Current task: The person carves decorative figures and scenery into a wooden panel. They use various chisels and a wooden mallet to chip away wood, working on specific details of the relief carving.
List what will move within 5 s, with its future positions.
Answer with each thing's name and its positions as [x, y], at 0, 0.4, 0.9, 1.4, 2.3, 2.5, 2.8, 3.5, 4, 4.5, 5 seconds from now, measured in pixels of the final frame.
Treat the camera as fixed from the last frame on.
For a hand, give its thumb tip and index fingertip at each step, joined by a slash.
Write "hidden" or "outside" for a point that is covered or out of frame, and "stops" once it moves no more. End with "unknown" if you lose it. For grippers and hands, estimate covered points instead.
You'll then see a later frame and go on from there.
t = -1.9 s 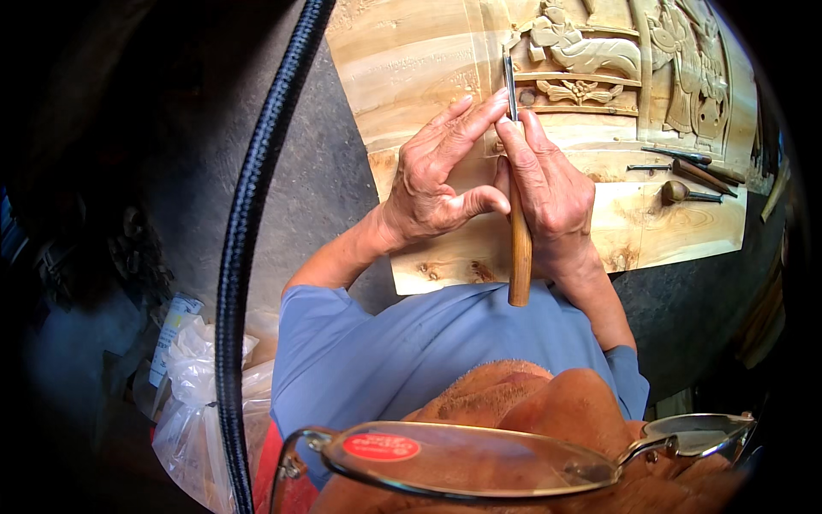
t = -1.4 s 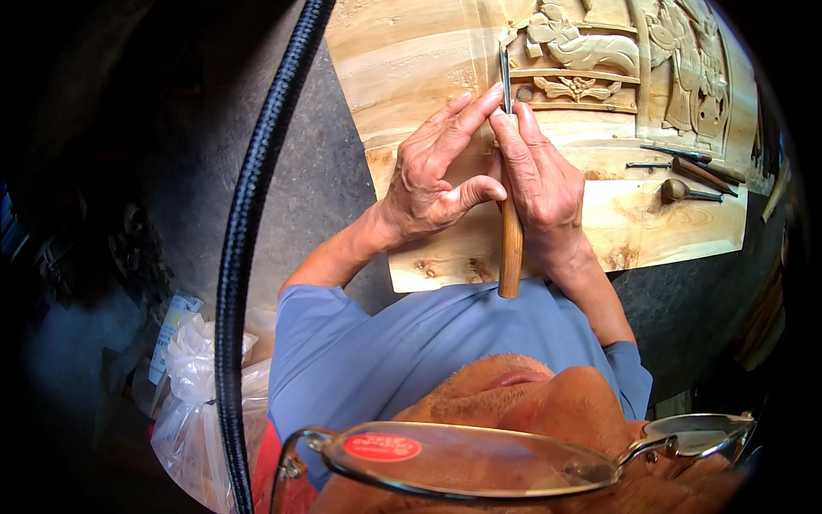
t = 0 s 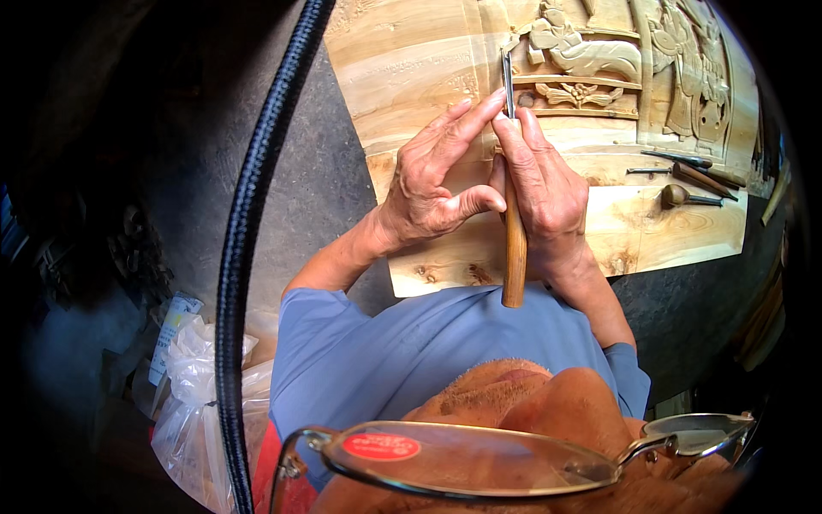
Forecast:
long wooden-handled carving chisel: [511, 180] [508, 172] [586, 250] [652, 244] [647, 117] [635, 102] [639, 82] [668, 150] [463, 186] [441, 172] [441, 169]
left hand: [510, 219]/[496, 101] [511, 205]/[497, 97] [503, 178]/[511, 134] [487, 201]/[473, 195] [569, 111]/[594, 81] [571, 112]/[587, 69] [569, 105]/[589, 53] [616, 172]/[607, 69] [330, 143]/[458, 87] [295, 162]/[456, 104] [313, 172]/[443, 119]
right hand: [504, 159]/[501, 114] [504, 153]/[498, 109] [557, 248]/[545, 212] [642, 237]/[625, 201] [684, 118]/[624, 94] [651, 96]/[609, 79] [650, 67]/[608, 61] [630, 110]/[632, 92] [410, 196]/[441, 175] [370, 174]/[423, 158] [380, 174]/[426, 156]

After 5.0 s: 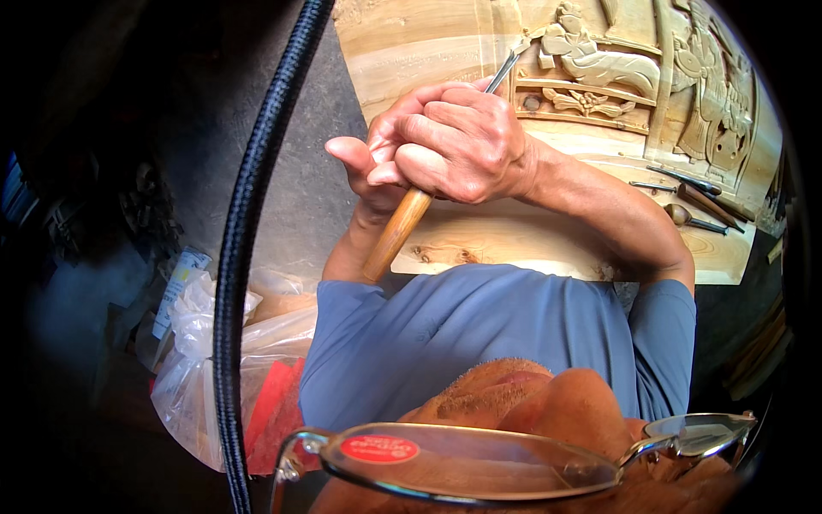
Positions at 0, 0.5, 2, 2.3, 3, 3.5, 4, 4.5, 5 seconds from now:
long wooden-handled carving chisel: [438, 164] [441, 159] [438, 159] [435, 154] [427, 143] [425, 140] [427, 135] [424, 145] [423, 137]
left hand: [318, 160]/[447, 115] [296, 159]/[466, 83] [294, 202]/[445, 69] [307, 211]/[448, 66] [368, 154]/[443, 66] [373, 139]/[448, 67] [329, 130]/[437, 64] [361, 147]/[454, 68] [362, 135]/[439, 73]
right hand: [380, 165]/[424, 152] [394, 165]/[433, 151] [402, 163]/[437, 146] [398, 155]/[434, 142] [381, 140]/[414, 135] [384, 135]/[411, 128] [393, 133]/[415, 124] [395, 144]/[418, 135] [389, 134]/[410, 126]

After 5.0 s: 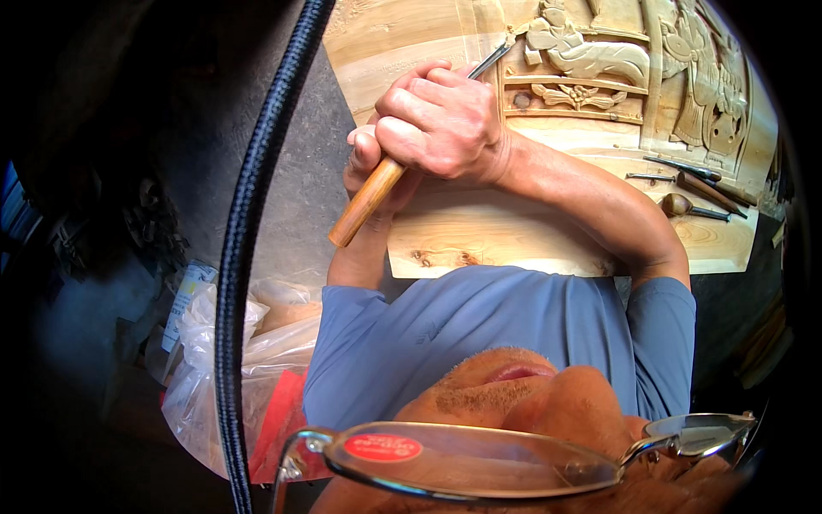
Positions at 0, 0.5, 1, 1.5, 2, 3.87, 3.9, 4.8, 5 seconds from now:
long wooden-handled carving chisel: [415, 141] [416, 137] [418, 136] [426, 138] [638, 258] [587, 158] [586, 159] [567, 168] [557, 173]
left hand: [352, 142]/[429, 76] [352, 129]/[421, 85] [356, 128]/[388, 131] [309, 135]/[426, 86] [530, 173]/[531, 123] [565, 194]/[537, 87] [565, 193]/[537, 87] [559, 198]/[527, 81] [553, 208]/[524, 80]
right hand: [381, 139]/[401, 131] [380, 132]/[403, 125] [388, 132]/[403, 123] [401, 145]/[400, 128] [597, 232]/[599, 208] [564, 133]/[563, 98] [564, 133]/[563, 98] [535, 129]/[546, 97] [525, 126]/[537, 96]

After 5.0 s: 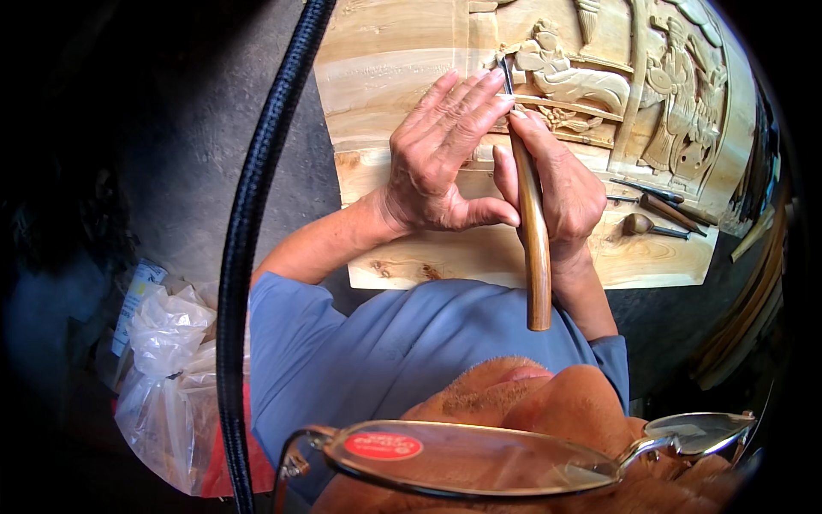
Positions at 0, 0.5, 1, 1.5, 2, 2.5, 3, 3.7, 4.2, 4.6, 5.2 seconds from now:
long wooden-handled carving chisel: [529, 191] [521, 189] [517, 184] [513, 179] [579, 194] [514, 211] [399, 165] [412, 162] stops
left hand: [523, 225]/[506, 99] [519, 217]/[504, 98] [517, 209]/[504, 98] [515, 203]/[504, 98] [518, 223]/[516, 129] [408, 151]/[484, 95] [250, 136]/[428, 84] [262, 140]/[430, 93] [257, 128]/[443, 86] [281, 139]/[437, 91] [289, 195]/[429, 88]
right hand: [502, 143]/[519, 115] [499, 142]/[513, 118] [498, 141]/[509, 120] [494, 141]/[507, 120] [546, 157]/[574, 130] [495, 160]/[484, 136] [374, 152]/[388, 146] [389, 155]/[406, 153] [389, 159]/[406, 153] [376, 148]/[409, 148] [367, 147]/[412, 142]

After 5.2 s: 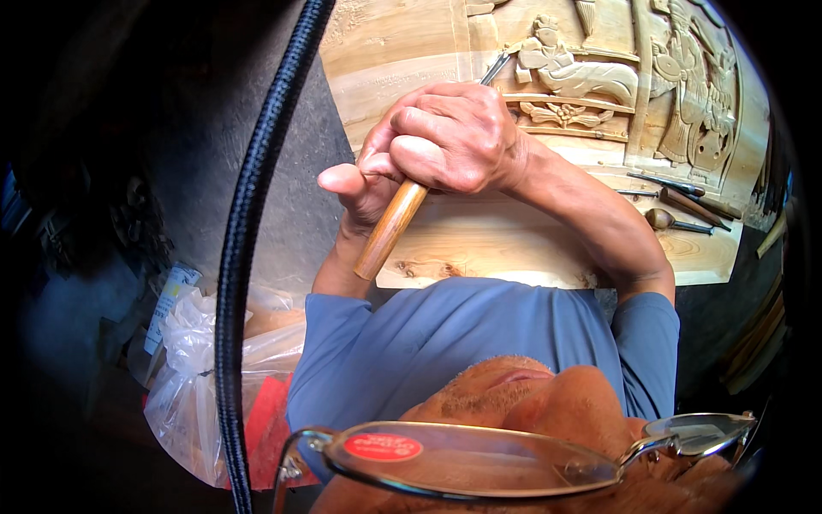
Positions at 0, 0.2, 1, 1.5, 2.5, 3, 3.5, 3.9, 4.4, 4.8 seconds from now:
long wooden-handled carving chisel: [428, 163] [426, 157] [425, 155] [425, 152] [418, 145] [417, 146] [417, 146] [408, 143] stops
left hand: [308, 202]/[440, 93] [330, 191]/[435, 98] [363, 162]/[433, 115] [355, 172]/[420, 110] [347, 156]/[402, 115] [335, 192]/[399, 149] [336, 163]/[390, 146] [316, 150]/[383, 125] [323, 144]/[387, 108] [322, 146]/[384, 114]
right hand: [382, 154]/[424, 147] [384, 149]/[419, 144] [385, 147]/[418, 145] [382, 148]/[413, 141] [389, 138]/[406, 131] [378, 138]/[398, 133] [371, 135]/[404, 135] [345, 138]/[402, 129] [337, 132]/[400, 124] [338, 136]/[394, 123]

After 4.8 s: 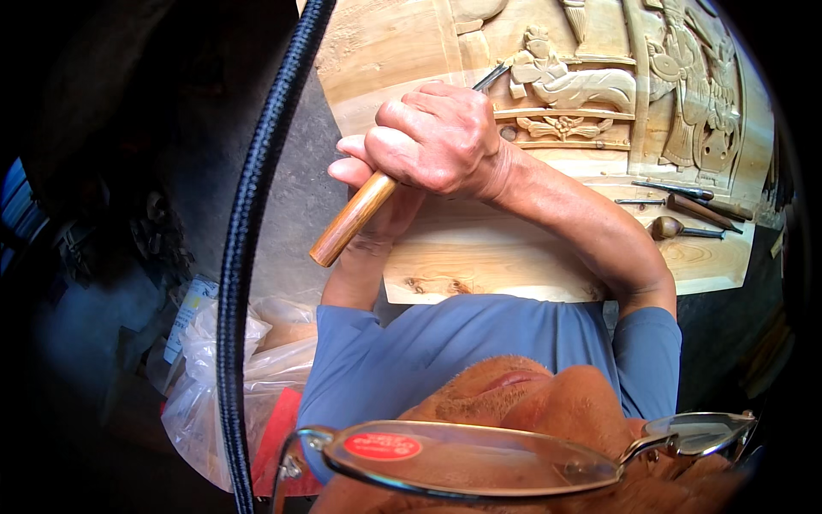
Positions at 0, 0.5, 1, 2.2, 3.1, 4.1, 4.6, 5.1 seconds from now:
long wooden-handled carving chisel: [406, 161] [399, 161] [399, 153] [399, 151] [512, 197] [655, 93] [635, 46] [629, 38]
left hand: [326, 171]/[386, 137] [344, 181]/[380, 128] [335, 157]/[378, 108] [340, 161]/[385, 103] [403, 154]/[432, 133] [654, 125]/[683, 86] [635, 62]/[624, 47] [642, 62]/[617, 27]
right hand: [339, 163]/[392, 147] [341, 155]/[407, 142] [343, 141]/[408, 137] [348, 140]/[389, 130] [489, 176]/[517, 193] [708, 90]/[663, 84] [700, 35]/[651, 29] [678, 30]/[646, 15]

